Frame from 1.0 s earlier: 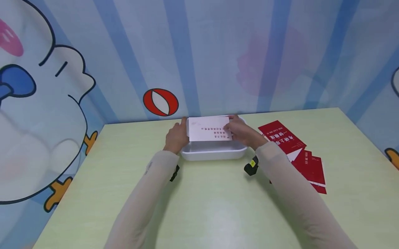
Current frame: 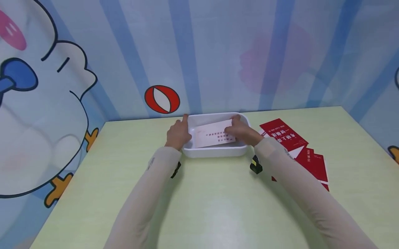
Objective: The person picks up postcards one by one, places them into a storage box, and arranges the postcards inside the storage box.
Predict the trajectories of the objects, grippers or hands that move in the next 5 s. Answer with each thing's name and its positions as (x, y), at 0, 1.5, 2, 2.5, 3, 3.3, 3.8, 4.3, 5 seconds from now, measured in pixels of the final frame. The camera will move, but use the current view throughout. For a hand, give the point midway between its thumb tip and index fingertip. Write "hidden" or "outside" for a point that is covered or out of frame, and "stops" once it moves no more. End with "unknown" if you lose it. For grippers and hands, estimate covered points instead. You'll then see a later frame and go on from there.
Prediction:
right hand: (227, 124) (225, 131) (225, 129) (224, 129) (224, 128) (223, 127) (223, 121) (225, 116) (234, 114)

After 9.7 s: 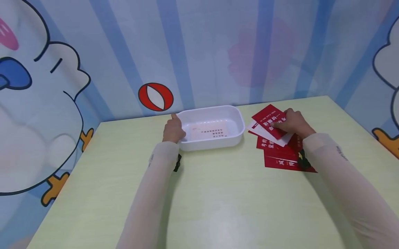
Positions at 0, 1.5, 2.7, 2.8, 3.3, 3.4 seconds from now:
red postcard with white lettering: (274, 122) (257, 111) (239, 109) (237, 109) (228, 110) (227, 110)
right hand: (273, 122) (258, 113) (241, 110) (240, 110) (232, 110) (231, 110)

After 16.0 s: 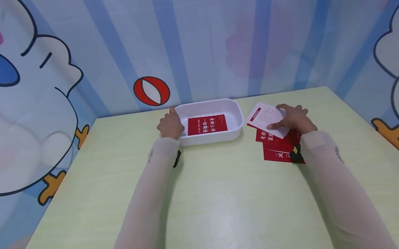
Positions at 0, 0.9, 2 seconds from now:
white postcard with a red stripe: (270, 120) (265, 118) (249, 101)
right hand: (269, 119) (268, 114) (259, 104)

